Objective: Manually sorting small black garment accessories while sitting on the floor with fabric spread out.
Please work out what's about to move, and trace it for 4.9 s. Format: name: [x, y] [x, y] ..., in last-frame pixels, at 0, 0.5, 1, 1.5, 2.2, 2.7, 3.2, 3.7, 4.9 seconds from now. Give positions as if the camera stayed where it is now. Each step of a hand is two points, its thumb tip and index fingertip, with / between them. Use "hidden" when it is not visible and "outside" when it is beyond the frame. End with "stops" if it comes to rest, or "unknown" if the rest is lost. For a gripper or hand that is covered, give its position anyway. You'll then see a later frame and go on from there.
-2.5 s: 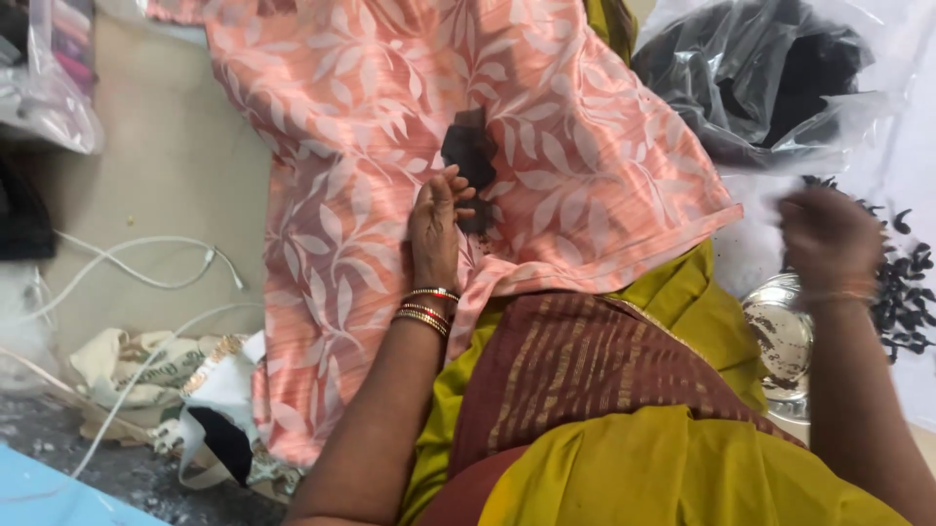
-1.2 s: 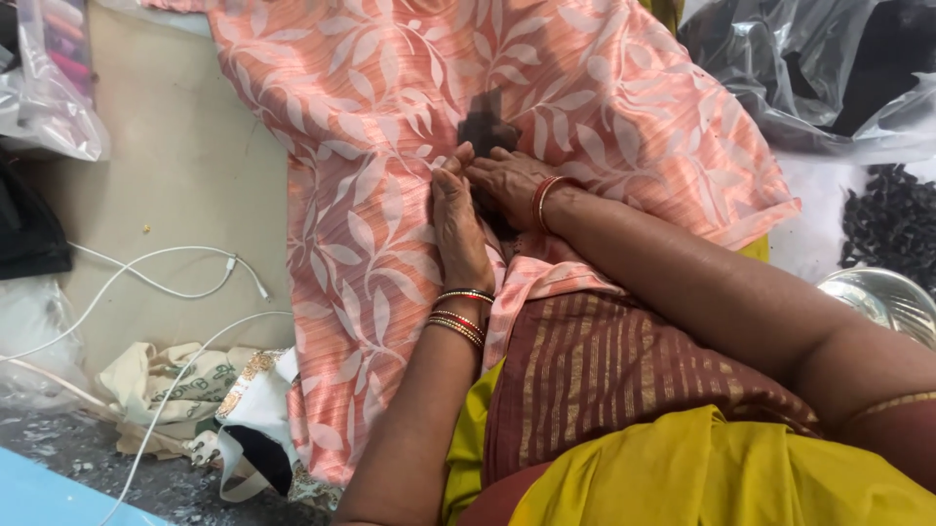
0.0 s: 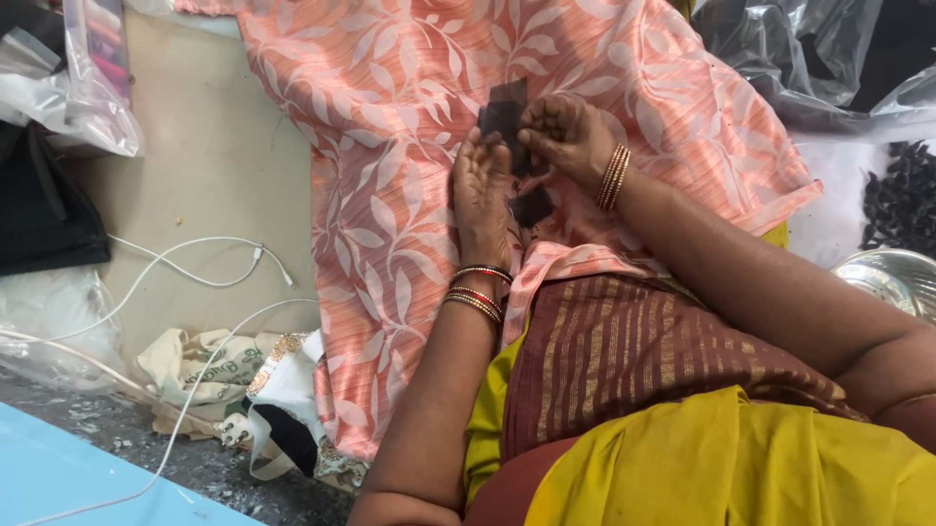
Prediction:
small sheer black fabric piece: [500, 123] [525, 164] [539, 178] [543, 184] [548, 198] [549, 188] [553, 183] [560, 186] [554, 190]
left hand: [500, 146]/[480, 127] [517, 159]/[528, 143] [533, 169]/[541, 158] [537, 175]/[548, 163] [548, 209]/[563, 183] [557, 214]/[568, 170] [569, 217]/[583, 172] [575, 208]/[583, 166] [559, 213]/[575, 177]
right hand: [519, 138]/[529, 129] [755, 158]/[770, 138] [823, 329]/[868, 306] [822, 328]/[815, 278] [886, 212]/[889, 202] [571, 173]/[584, 145] [576, 181]/[572, 157] [576, 180]/[573, 158] [574, 171]/[567, 155]

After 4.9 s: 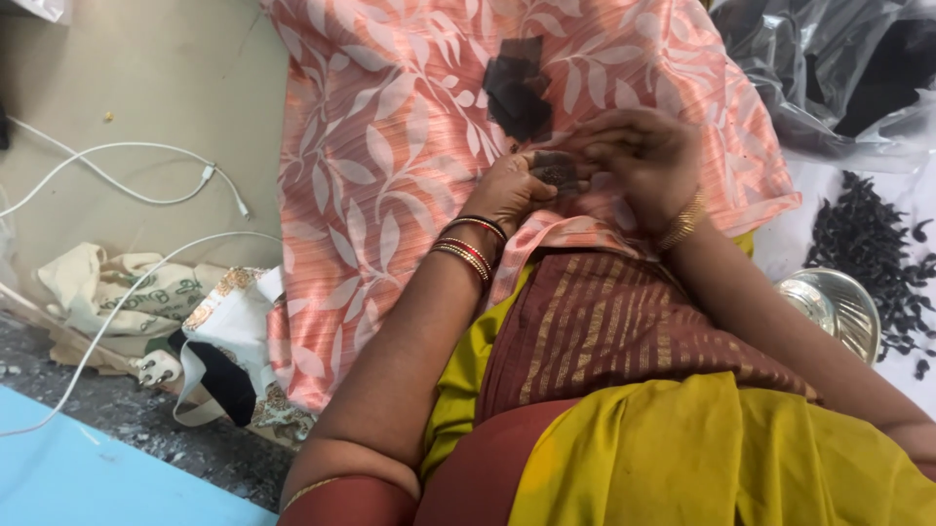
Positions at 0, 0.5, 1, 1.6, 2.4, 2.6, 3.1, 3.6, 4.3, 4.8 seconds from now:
small sheer black fabric piece: [553, 168] [555, 171] [543, 169] [549, 167] [558, 164] [556, 165] [559, 168] [569, 150] [562, 167] [568, 172]
left hand: [554, 192]/[576, 159] [555, 194]/[575, 165] [544, 186]/[558, 152] [551, 189]/[567, 152] [548, 166]/[551, 161] [546, 170]/[548, 159] [544, 171]/[549, 165] [561, 166]/[564, 153] [562, 168]/[557, 164] [562, 180]/[565, 166]
right hand: [591, 146]/[588, 128] [829, 332]/[827, 314] [626, 177]/[612, 140] [575, 184]/[571, 172] [575, 184]/[571, 164] [574, 186]/[568, 168] [571, 172]/[568, 151] [586, 142]/[589, 134] [574, 178]/[572, 158] [580, 172]/[578, 157]

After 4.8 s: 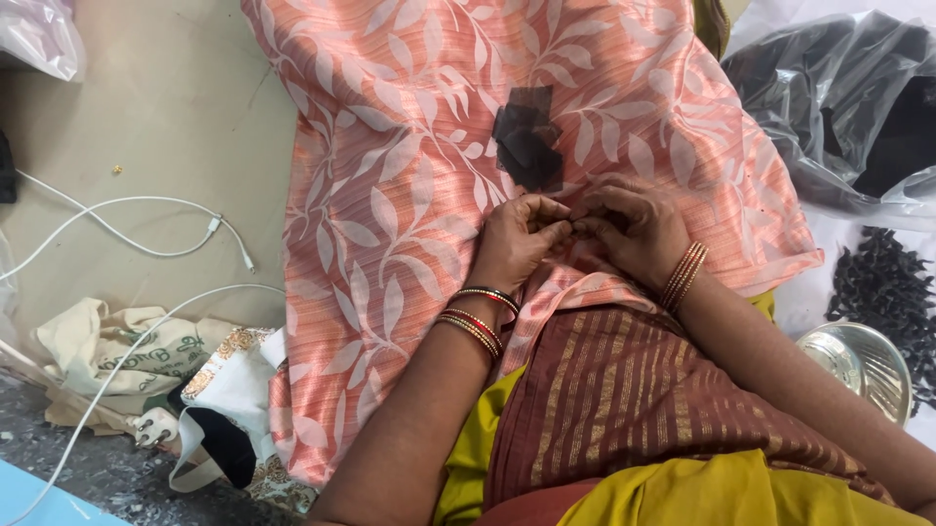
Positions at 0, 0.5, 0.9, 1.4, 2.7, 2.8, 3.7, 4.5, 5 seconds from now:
small sheer black fabric piece: [572, 221] [574, 220] [579, 218] [576, 227] [599, 246] [601, 248] [594, 245] [598, 236] [594, 250]
left hand: [566, 226]/[568, 212] [568, 220]/[566, 209] [577, 227]/[574, 216] [572, 229]/[568, 220] [593, 248]/[586, 241] [595, 247]/[587, 240] [592, 242]/[585, 234] [594, 234]/[586, 229] [593, 259]/[589, 219]
right hand: [584, 222]/[582, 209] [589, 231]/[572, 211] [591, 219]/[596, 212] [591, 231]/[588, 224] [604, 255]/[600, 243] [616, 253]/[617, 254] [606, 248]/[626, 216] [617, 238]/[647, 189] [613, 283]/[589, 219]

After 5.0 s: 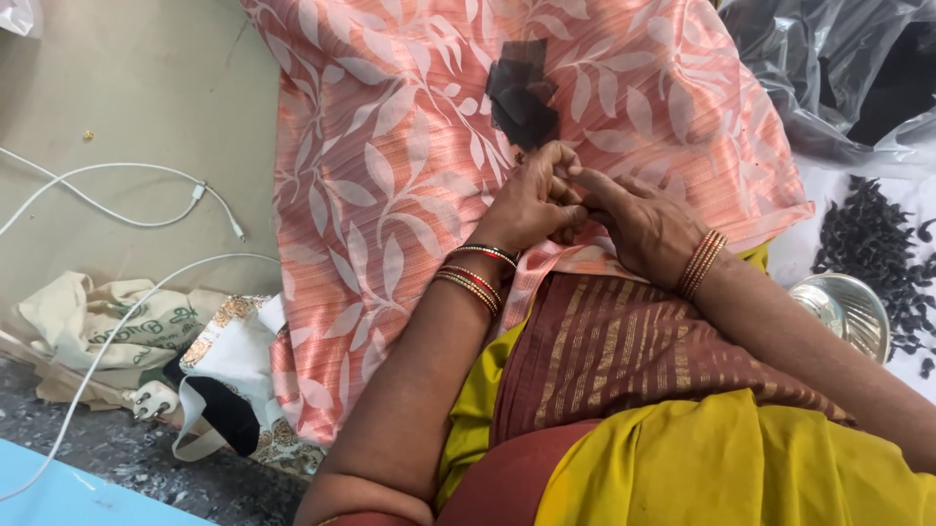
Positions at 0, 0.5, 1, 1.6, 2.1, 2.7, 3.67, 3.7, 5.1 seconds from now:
left hand: [583, 211]/[578, 170] [584, 218]/[578, 182] [588, 198]/[590, 168] [583, 188]/[586, 183] [580, 192]/[578, 199] [586, 204]/[586, 199] [583, 200]/[581, 193] [581, 197]/[580, 192] [577, 188]/[570, 194]
right hand: [603, 235]/[579, 168] [597, 217]/[593, 151] [615, 184]/[619, 152] [604, 186]/[610, 146] [593, 217]/[601, 207] [598, 204]/[586, 217] [600, 202]/[619, 212] [598, 204]/[618, 212] [577, 197]/[578, 222]

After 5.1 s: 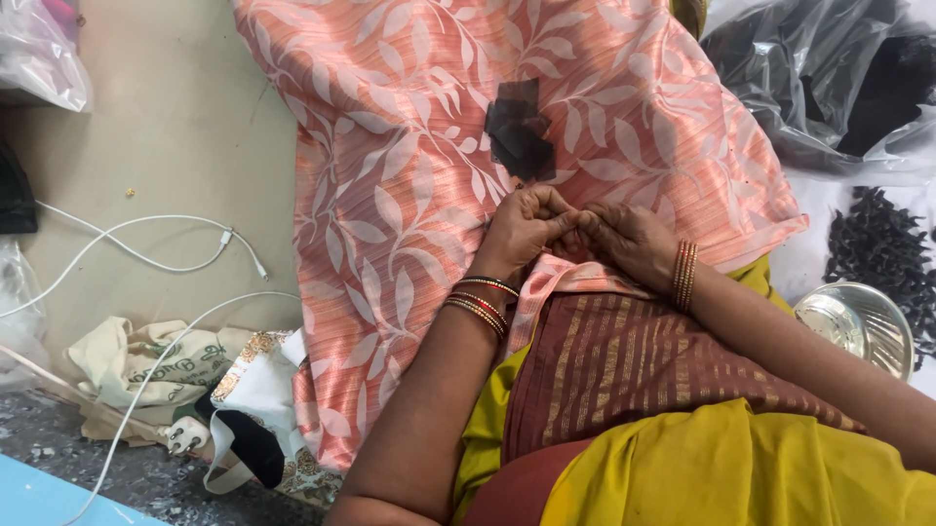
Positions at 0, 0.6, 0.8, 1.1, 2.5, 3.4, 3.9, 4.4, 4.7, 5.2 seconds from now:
small sheer black fabric piece: [578, 215] [580, 204] [586, 201] [561, 205] [573, 186] hidden hidden hidden hidden hidden
shiny steel bowl: [853, 336] [853, 336] [853, 336] [853, 336] [853, 336] [853, 336] [853, 336] [853, 336] [853, 336] [850, 402]
left hand: [579, 210]/[573, 216] [575, 207]/[573, 208] [583, 204]/[577, 203] [557, 174]/[579, 218] [585, 207]/[583, 195] [576, 189]/[566, 195] [582, 193]/[564, 204] [584, 193]/[565, 208] [586, 194]/[567, 212] [591, 197]/[572, 212]
right hand: [579, 219]/[583, 242] [587, 183]/[594, 223] [593, 177]/[600, 219] [567, 204]/[577, 207] [576, 185]/[562, 198] [704, 139]/[682, 167] [815, 249]/[831, 252] [770, 230]/[764, 204] [850, 247]/[853, 235] [859, 342]/[852, 331]

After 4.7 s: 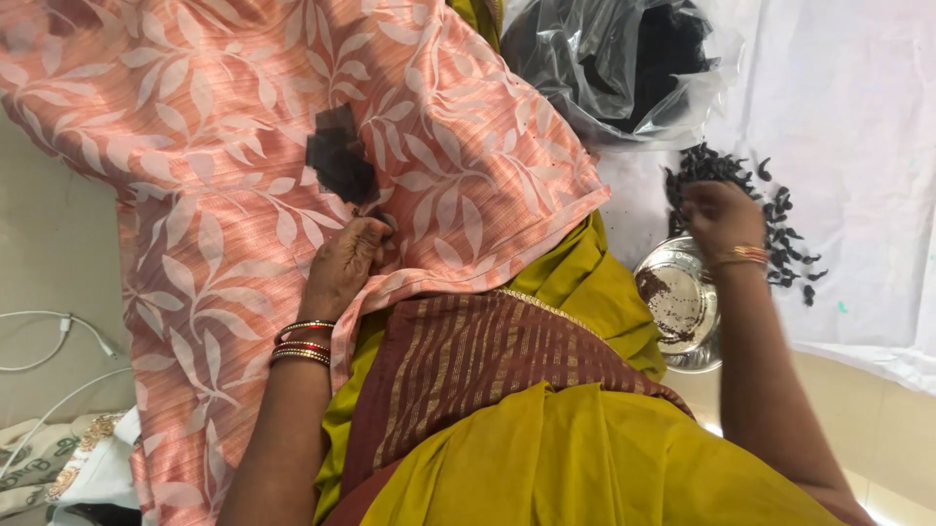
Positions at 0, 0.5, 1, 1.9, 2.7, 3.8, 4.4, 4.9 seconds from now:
shiny steel bowl: [690, 304] [707, 353] [731, 381] stops
left hand: [379, 223]/[387, 235] [382, 225]/[390, 235] [389, 232]/[389, 241] [388, 243]/[386, 252] [392, 241]/[386, 254] [397, 238]/[388, 257] stops
right hand: [681, 208]/[683, 195] [714, 292]/[707, 283] [659, 280]/[672, 244] [593, 236]/[618, 199] [627, 166]/[624, 163] [516, 195]/[517, 184] [609, 192]/[597, 184] [523, 189]/[514, 169]

